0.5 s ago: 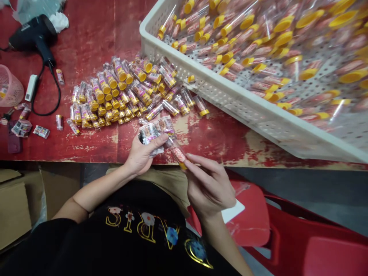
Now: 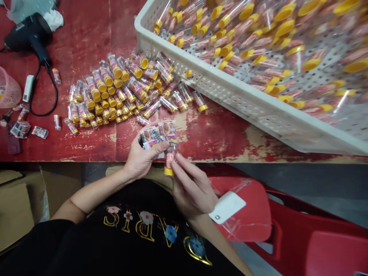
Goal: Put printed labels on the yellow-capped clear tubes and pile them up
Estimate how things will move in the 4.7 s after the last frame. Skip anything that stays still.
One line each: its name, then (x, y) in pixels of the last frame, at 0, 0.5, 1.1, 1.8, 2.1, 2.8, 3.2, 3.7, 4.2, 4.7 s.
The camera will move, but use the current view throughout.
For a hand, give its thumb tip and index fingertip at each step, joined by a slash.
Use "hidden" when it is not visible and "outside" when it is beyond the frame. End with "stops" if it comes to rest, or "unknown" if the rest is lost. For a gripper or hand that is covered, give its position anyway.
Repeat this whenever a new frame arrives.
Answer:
stack of printed labels: (151, 139) (152, 147) (137, 153) (144, 138) (126, 140) (121, 142) (158, 133) (153, 130) (148, 136) (145, 140)
yellow-capped clear tube: (170, 157) (172, 150) (145, 146) (152, 129) (137, 126) (139, 122) stops
yellow-capped clear tube: (144, 121) (144, 121) (144, 121) (141, 124) (131, 129) stops
yellow-capped clear tube: hidden hidden hidden hidden hidden hidden hidden (257, 75) (180, 131) (178, 148)
left hand: (172, 143)/(160, 127) (173, 152)/(164, 131) (153, 155)/(143, 131) (150, 137)/(152, 128) (132, 142)/(133, 129) (127, 134)/(126, 125) (172, 128)/(165, 125) (168, 124)/(159, 119) (157, 121)/(152, 123) (151, 120)/(149, 127)
right hand: (172, 171)/(178, 160) (175, 161)/(180, 153) (160, 156)/(159, 154) (162, 136)/(159, 134) (145, 135)/(144, 126) (166, 132)/(172, 116) (257, 59)/(267, 66) (226, 94)/(223, 96) (165, 125)/(166, 128) (171, 149)/(181, 131)

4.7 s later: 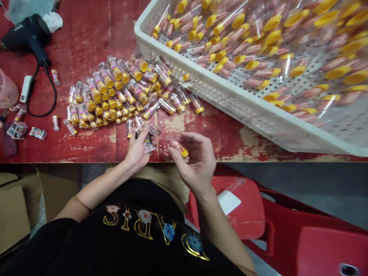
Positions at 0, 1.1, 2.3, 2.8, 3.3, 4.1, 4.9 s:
stack of printed labels: (146, 141) (151, 146) (156, 152) (138, 152) (149, 138) (150, 142) (153, 141)
yellow-capped clear tube: (179, 148) (184, 144) (168, 139) (157, 120) stops
yellow-capped clear tube: (197, 103) (197, 103) (197, 103) (196, 103) (176, 144) (188, 141) (196, 142)
left hand: (152, 121)/(149, 128) (157, 126)/(159, 128) (171, 144)/(164, 130) (145, 145)/(144, 141) (160, 134)/(152, 131) (158, 128)/(154, 127) (168, 130)/(168, 134)
right hand: (171, 149)/(181, 132) (184, 154)/(193, 144) (175, 148)/(179, 145) (181, 119)/(179, 110) (164, 144)/(169, 143) (177, 133)/(175, 132) (186, 130)/(186, 129)

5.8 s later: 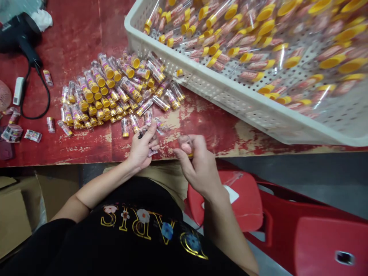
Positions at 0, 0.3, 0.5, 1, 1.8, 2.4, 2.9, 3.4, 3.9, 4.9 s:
stack of printed labels: (147, 140) (149, 137) (153, 140) (150, 145) (151, 145) (140, 142) (139, 142) (128, 136) (140, 140) (142, 143)
yellow-capped clear tube: (186, 146) (177, 148) (176, 146) (167, 134) (163, 135) (155, 133) (155, 133) (149, 118) stops
yellow-capped clear tube: hidden hidden hidden hidden hidden hidden hidden hidden (199, 89) (183, 138)
left hand: (160, 121)/(150, 135) (166, 129)/(158, 136) (171, 133)/(162, 140) (169, 133)/(158, 144) (170, 139)/(157, 146) (155, 130)/(147, 131) (151, 128)/(147, 129) (139, 127)/(135, 123) (146, 123)/(144, 129) (152, 123)/(148, 133)
right hand: (175, 147)/(180, 141) (167, 152)/(176, 145) (166, 153)/(176, 139) (171, 153)/(173, 130) (172, 144)/(172, 138) (166, 141)/(164, 134) (167, 138)/(164, 132) (215, 88)/(208, 84) (189, 99)/(194, 95) (172, 143)/(190, 129)

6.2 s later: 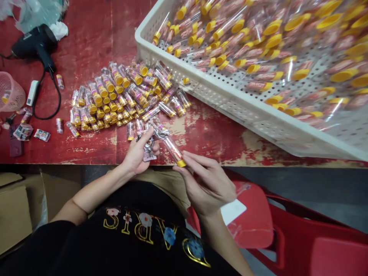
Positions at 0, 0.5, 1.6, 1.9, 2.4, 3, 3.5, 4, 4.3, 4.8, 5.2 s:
stack of printed labels: (148, 147) (150, 150) (147, 148) (148, 149) (152, 152) (149, 155) (133, 160) (145, 144) (149, 142) (141, 140) (144, 140)
yellow-capped clear tube: (174, 150) (174, 153) (172, 151) (175, 150) (171, 145) (162, 142) (145, 129) (144, 125) stops
yellow-capped clear tube: hidden hidden hidden hidden hidden hidden hidden hidden (201, 112) (181, 132) (185, 142)
left hand: (159, 126)/(154, 135) (162, 130)/(158, 141) (156, 128)/(154, 139) (162, 134)/(156, 142) (171, 148)/(165, 132) (166, 153)/(151, 124) (138, 145)/(138, 141) (151, 131)/(152, 132) (157, 127)/(156, 124) (152, 123)/(147, 130) (156, 129)/(149, 132)
right hand: (177, 166)/(186, 157) (177, 169)/(185, 159) (183, 164)/(183, 153) (184, 164)/(187, 152) (177, 156)/(185, 146) (173, 152)/(174, 148) (149, 136)/(146, 133) (218, 58)/(233, 62) (186, 110)/(193, 104) (176, 132)/(172, 133) (183, 146)/(194, 131)

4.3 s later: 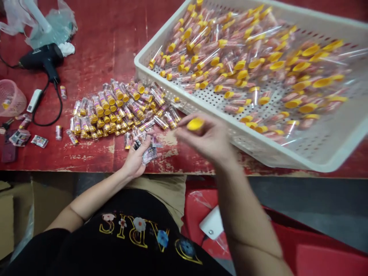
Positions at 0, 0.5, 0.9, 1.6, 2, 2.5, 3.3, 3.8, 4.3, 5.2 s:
stack of printed labels: (146, 150) (140, 148) (142, 148) (147, 155) (140, 151) (145, 155) (148, 158) (149, 163) (141, 164) (145, 156)
yellow-capped clear tube: (191, 126) (175, 142) (179, 151) (174, 158) (181, 159) (173, 157) (166, 156) (163, 157) (165, 139) hidden
left hand: (154, 137)/(153, 134) (150, 133)/(145, 140) (153, 139)/(146, 142) (160, 146)/(154, 148) (151, 137)/(146, 142) (159, 145)/(153, 148) (163, 154)/(159, 161) (164, 161)/(169, 158) (149, 154)/(151, 152) (157, 142)/(153, 142)
right hand: (178, 124)/(184, 120) (170, 142)/(167, 143) (176, 155)/(185, 142) (165, 155)/(164, 152) (186, 152)/(179, 144) (172, 169)/(181, 159) (172, 166)/(179, 154) (172, 165)/(175, 163) (171, 146)/(171, 143) (153, 153)/(159, 151)

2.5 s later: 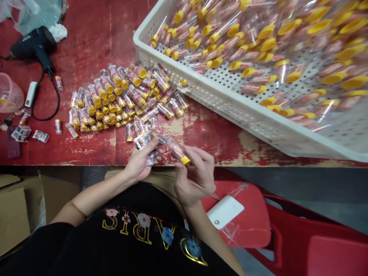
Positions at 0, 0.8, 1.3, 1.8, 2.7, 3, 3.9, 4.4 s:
stack of printed labels: (147, 148) (150, 151) (151, 157) (143, 158) (147, 149) (143, 145) (164, 134) (172, 140)
yellow-capped clear tube: (177, 150) (170, 149) (167, 150) (169, 129) hidden hidden hidden hidden
yellow-capped clear tube: hidden hidden hidden hidden (169, 139) (171, 137) (249, 121) (232, 132)
left hand: (162, 137)/(155, 140) (166, 147)/(162, 154) (167, 155)/(174, 151) (151, 147)/(154, 145) (160, 134)/(156, 134) (153, 132)/(149, 130) (181, 114)/(164, 116) (192, 106)/(177, 120)
right hand: (177, 163)/(187, 152) (177, 159)/(184, 147) (177, 159)/(180, 156) (175, 137)/(176, 134) (156, 146)/(162, 143) (160, 137)/(162, 139) (276, 111)/(247, 104) (238, 135)/(231, 116)

